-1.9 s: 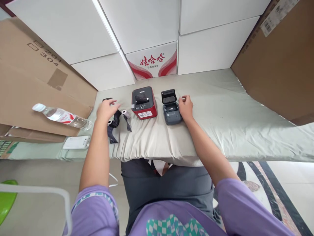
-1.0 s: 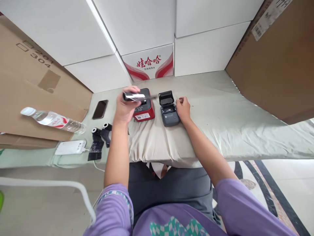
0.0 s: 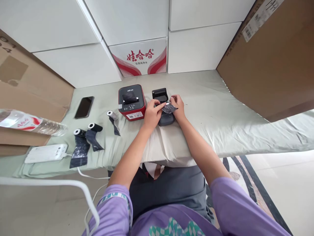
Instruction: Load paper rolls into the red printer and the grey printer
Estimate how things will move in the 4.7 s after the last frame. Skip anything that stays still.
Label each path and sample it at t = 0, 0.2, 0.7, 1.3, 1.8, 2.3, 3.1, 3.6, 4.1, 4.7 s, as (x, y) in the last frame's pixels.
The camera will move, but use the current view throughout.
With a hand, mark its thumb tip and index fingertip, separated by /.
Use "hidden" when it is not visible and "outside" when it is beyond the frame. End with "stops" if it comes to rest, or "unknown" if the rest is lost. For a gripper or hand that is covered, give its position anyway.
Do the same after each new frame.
left hand: (160, 108)/(167, 104) (157, 109)/(165, 104) (159, 107)/(162, 109) (159, 109)/(163, 109) (162, 112)/(166, 111) (162, 110)/(167, 107) (156, 107)/(154, 110) (158, 107)/(159, 101) unknown
right hand: (171, 97)/(171, 98) (171, 98)/(171, 98) (171, 98)/(171, 98) (171, 96)/(170, 96) (167, 96)/(165, 92) (169, 94)/(165, 94) (168, 103)/(167, 98) unknown

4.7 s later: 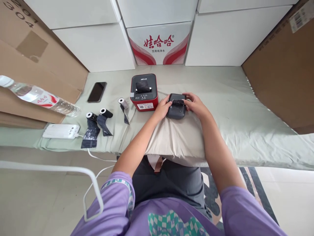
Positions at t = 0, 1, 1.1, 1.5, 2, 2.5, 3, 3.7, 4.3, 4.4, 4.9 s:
thin paper roll with black tail: hidden hidden hidden hidden hidden (146, 86) (146, 86) (143, 81) (106, 99) (104, 96) (111, 99)
left hand: (170, 101)/(172, 94) (131, 83)/(133, 81) (135, 87)/(136, 85) (134, 91)/(137, 85) (135, 93)/(134, 82) (136, 92)/(139, 85) (145, 89)/(145, 91) (139, 84)/(141, 80) (109, 102)/(110, 99) (106, 98)/(108, 95) (114, 102)/(116, 98)
right hand: (181, 101)/(181, 95) (184, 95)/(186, 91) (184, 95)/(186, 92) (192, 89)/(190, 90) (153, 88)/(158, 80) (158, 91)/(160, 84) (161, 90)/(160, 86) stops

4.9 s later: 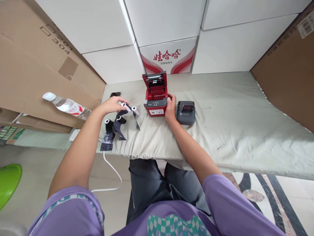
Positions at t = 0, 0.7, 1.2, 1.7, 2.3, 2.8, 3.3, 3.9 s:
black paper roll: (121, 119) (121, 119) (121, 119) (116, 83) (156, 94) (157, 94) (157, 99) (156, 101)
left hand: (128, 110)/(130, 106) (128, 113)/(130, 107) (121, 122)/(124, 117) (115, 87)/(117, 84) (155, 97)/(157, 92) (154, 96)/(156, 93) (156, 96)/(158, 96) (157, 77)/(158, 77)

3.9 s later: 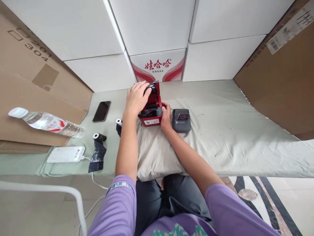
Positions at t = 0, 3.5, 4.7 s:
right hand: (163, 107)/(161, 103) (163, 108)/(161, 104) (172, 131)/(190, 113)

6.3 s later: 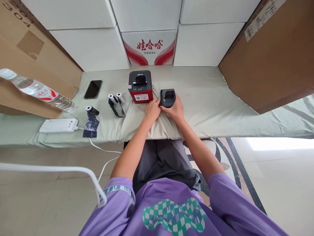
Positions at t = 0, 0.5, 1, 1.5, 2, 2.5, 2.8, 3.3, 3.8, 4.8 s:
black paper roll: hidden hidden (168, 97) (167, 93) (166, 86) (129, 101) (129, 103) (130, 107) stops
black paper roll with printed tail: (92, 110) (92, 110) (92, 110) (92, 110) (92, 110) (92, 110) (92, 110) (91, 111) (164, 89) (167, 90)
left hand: (157, 106)/(160, 97) (156, 106)/(161, 97) (156, 105)/(160, 97) (156, 105)/(160, 97) (156, 105)/(161, 97) (162, 104)/(166, 98) (160, 105)/(166, 98) (159, 105)/(165, 98) stops
right hand: (162, 107)/(171, 93) (161, 106)/(173, 93) (175, 83)/(170, 82) (165, 93)/(169, 93) (163, 83)/(166, 79) (131, 102)/(128, 99) (129, 107)/(127, 104) (93, 111)/(88, 110) (161, 88)/(165, 75) (167, 92)/(163, 88)

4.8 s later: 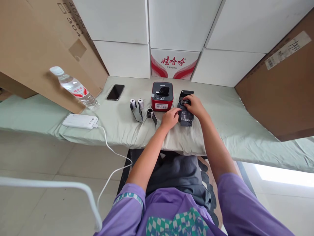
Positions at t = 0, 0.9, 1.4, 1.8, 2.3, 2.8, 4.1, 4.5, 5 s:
black paper roll with printed tail: (185, 103) (183, 105) (180, 108) (178, 109) (191, 101) (185, 105) hidden hidden hidden
left hand: (176, 115)/(182, 111) (176, 112)/(179, 104) (180, 112)/(181, 102) (179, 110)/(180, 105) (180, 115)/(178, 101) (180, 115)/(179, 102) (176, 114)/(177, 106) (172, 108)/(173, 104) (154, 97)/(151, 95)
right hand: (186, 104)/(182, 100) (183, 106)/(183, 102) (182, 107)/(181, 105) (182, 110)/(180, 107) (191, 104)/(187, 100) (186, 108)/(185, 101) (190, 107)/(191, 100) (198, 103)/(196, 101) (196, 104)/(195, 102)

